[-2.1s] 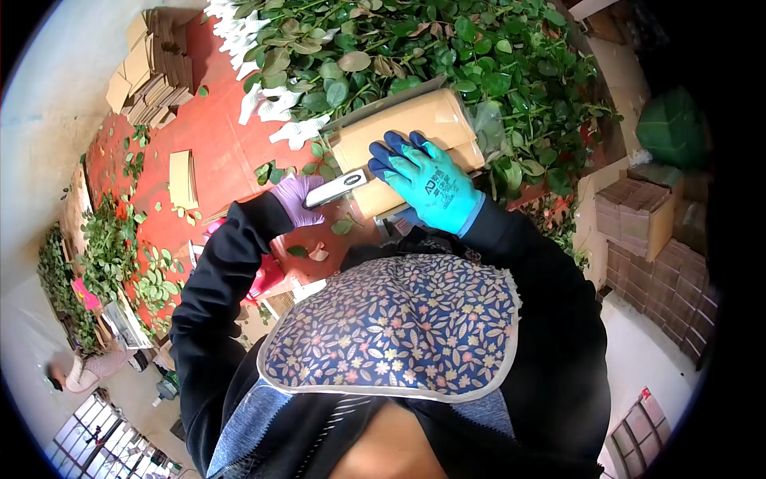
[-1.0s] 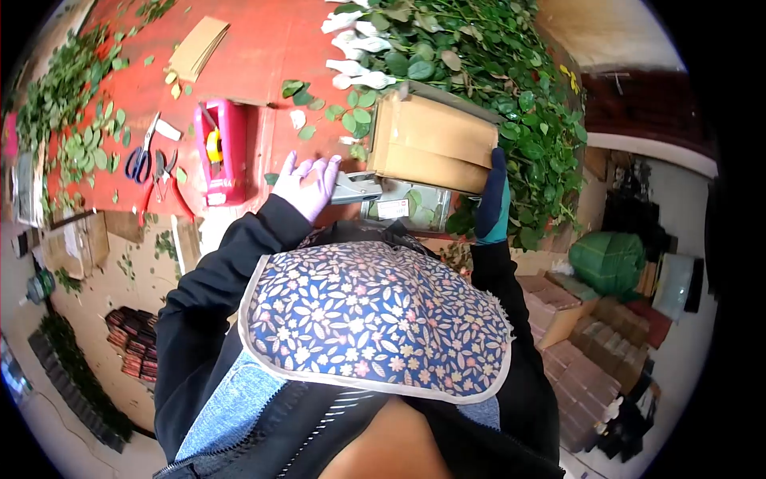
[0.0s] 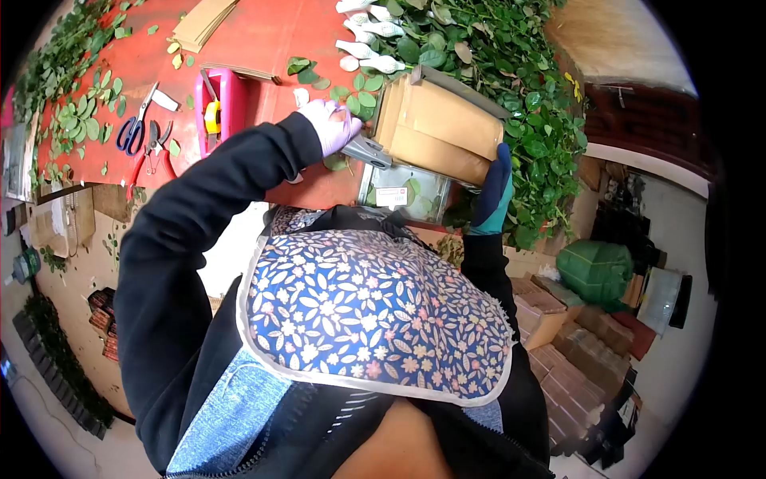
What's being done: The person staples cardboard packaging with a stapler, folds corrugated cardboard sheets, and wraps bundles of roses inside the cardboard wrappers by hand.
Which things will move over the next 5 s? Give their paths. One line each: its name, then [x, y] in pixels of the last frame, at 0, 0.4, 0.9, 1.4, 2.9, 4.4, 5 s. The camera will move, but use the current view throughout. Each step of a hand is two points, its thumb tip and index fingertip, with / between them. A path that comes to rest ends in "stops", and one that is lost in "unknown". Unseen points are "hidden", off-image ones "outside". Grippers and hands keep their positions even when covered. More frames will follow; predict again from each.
silver plier stapler: [359, 147] [342, 131] [320, 116] [330, 128] [533, 229] [538, 255] [537, 205]
cardboard-wrapped rose bundle: [443, 132] [440, 140] [420, 177] [426, 205] [456, 186] [448, 187] [446, 187]
left hand: [342, 130]/[345, 125] [318, 123]/[325, 113] [313, 130]/[322, 123] [302, 142]/[312, 128] [465, 224]/[480, 180] [449, 212]/[481, 202] [448, 211]/[475, 199]
right hand: [495, 163]/[500, 147] [492, 177]/[502, 159] [479, 220]/[491, 194] [480, 237]/[495, 214] [525, 261]/[516, 224] [546, 285]/[524, 253] [537, 231]/[523, 195]

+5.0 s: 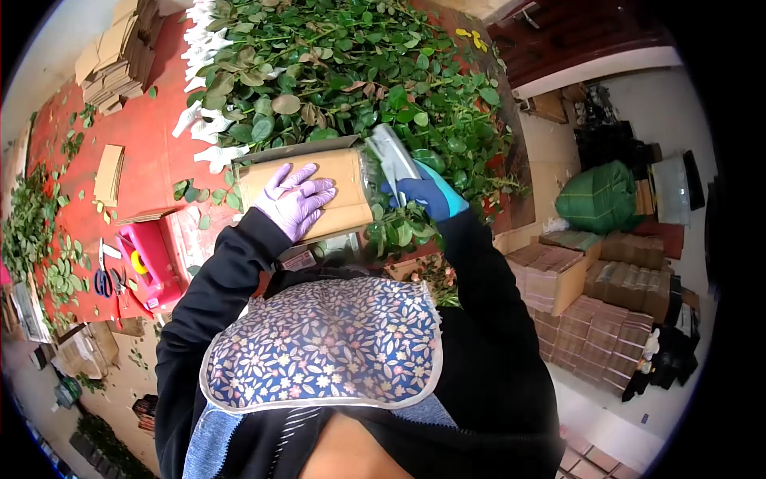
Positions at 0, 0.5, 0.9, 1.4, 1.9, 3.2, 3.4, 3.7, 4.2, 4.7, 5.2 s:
silver plier stapler: [396, 163] [403, 210] [394, 202] [389, 205] [326, 235] [233, 240] [204, 281] [190, 267] [188, 256] stops
cardboard-wrapped rose bundle: [317, 195] [315, 195] [312, 196] [311, 197] [287, 206] stops
left hand: [314, 212]/[331, 191] [312, 212]/[331, 196] [308, 214]/[330, 196] [309, 213]/[328, 195] [346, 264]/[351, 202] [248, 247]/[241, 219] [212, 278]/[206, 267] [206, 267]/[183, 268] [141, 284]/[141, 293] [186, 408]/[194, 411] [213, 394]/[220, 396]
right hand: [402, 184]/[385, 163] [418, 231]/[400, 201] [411, 221]/[392, 201] [400, 226]/[399, 217] [382, 258]/[361, 227] [408, 187]/[395, 189] [386, 174]/[373, 167] [385, 174]/[364, 168] [251, 315]/[229, 307] [172, 340]/[172, 335] [154, 336]/[157, 339]

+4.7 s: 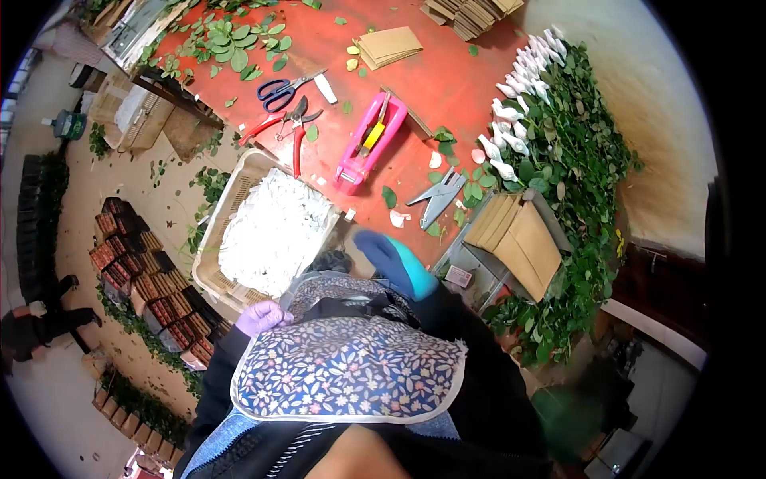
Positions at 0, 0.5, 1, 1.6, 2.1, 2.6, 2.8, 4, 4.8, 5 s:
strip of clear tape: [314, 273] [313, 268] [582, 316] [555, 302] [555, 310] [547, 313] [533, 317] hidden hidden hidden
left hand: [278, 311]/[283, 320] [292, 306]/[295, 313] [551, 351]/[541, 357] [574, 337]/[564, 343] [544, 347]/[537, 354] [538, 349]/[536, 353] [517, 342]/[515, 348] [505, 292]/[500, 289] [491, 313]/[492, 306] [470, 305]/[470, 305]
right hand: [366, 251]/[359, 241] [348, 228]/[334, 228] [613, 268]/[602, 263] [542, 255]/[535, 247] [571, 269]/[565, 258] [527, 336]/[526, 325] [532, 337]/[530, 320] [520, 329]/[522, 319] [516, 369]/[516, 353] [499, 332]/[502, 320]

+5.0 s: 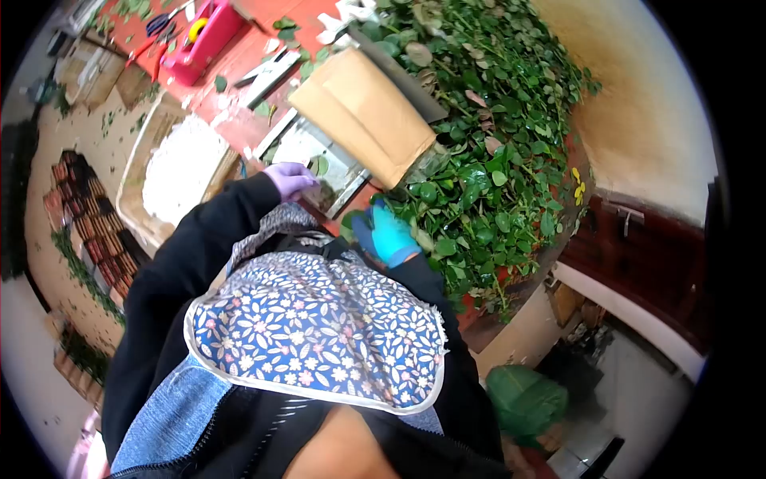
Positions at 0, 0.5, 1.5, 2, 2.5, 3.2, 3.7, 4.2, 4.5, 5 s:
cardboard-wrapped rose bundle: [365, 116] [372, 127] [489, 272] [260, 338] [143, 401] [163, 359] [161, 356] hidden hidden hidden
left hand: [309, 181]/[314, 184] [317, 84]/[321, 71] [388, 315]/[451, 105] [278, 388]/[177, 342] [157, 406]/[147, 398] [182, 348]/[189, 349] [158, 322]/[157, 319] [190, 291]/[191, 293] [225, 285]/[228, 281] [262, 258]/[264, 243]
right hand: [355, 222]/[365, 212] [402, 205]/[402, 185] [479, 240]/[460, 205] [230, 230]/[217, 209] [110, 367]/[107, 358] [165, 346]/[162, 340] [226, 268]/[234, 263] [371, 268]/[400, 264] [402, 259]/[419, 252] [346, 300]/[350, 291]

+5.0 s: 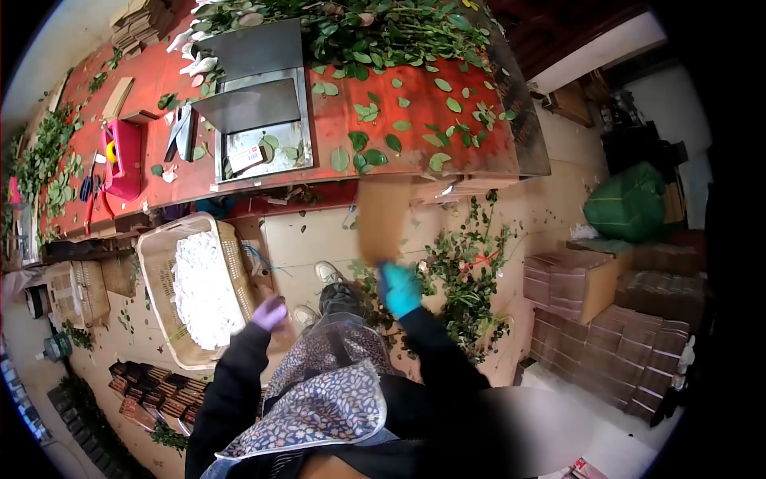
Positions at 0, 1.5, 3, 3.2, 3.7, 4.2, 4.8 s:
large corrugated cardboard sheet: [383, 220] [250, 75] [249, 104] [258, 114] [268, 109] [260, 103] [241, 77]
left hand: [281, 307]/[278, 296] [168, 85]/[197, 90] [205, 97]/[223, 115] [209, 96]/[225, 115] [215, 96]/[228, 102] [196, 85]/[189, 78] [209, 41]/[205, 25]
right hand: [388, 277]/[383, 266] [253, 87]/[243, 83] [259, 102]/[242, 98] [270, 115]/[257, 109] [278, 116]/[268, 119] [276, 106]/[267, 109] [258, 98]/[241, 89]

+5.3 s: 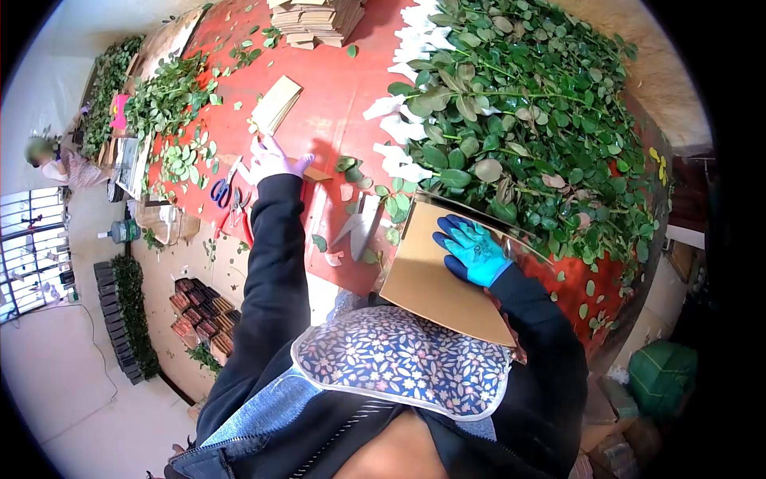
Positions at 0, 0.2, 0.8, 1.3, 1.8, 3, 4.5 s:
large corrugated cardboard sheet: [443, 269] [444, 269] [449, 269] [468, 256] [471, 250] [456, 260] [438, 277]
small cardboard insert: [309, 172] [292, 162] [381, 231] [442, 229] [440, 227] [480, 257] [480, 257]
small cardboard insert: hidden [296, 168] [329, 167] stops
leafy rose stem with white bud sleeve: [485, 98] [485, 98] [485, 98] [485, 98] [485, 98] [485, 98] [587, 101]
left hand: [306, 157]/[270, 133] [294, 166]/[265, 135] [364, 227]/[375, 216] [431, 238]/[422, 225] [432, 238]/[422, 226] [425, 240]/[424, 237] [406, 253]/[419, 241]
right hand: [451, 257]/[440, 235] [451, 258]/[440, 235] [451, 257]/[440, 235] [453, 258]/[446, 239] [442, 262]/[436, 229] [484, 304]/[462, 281] [597, 113]/[600, 86]

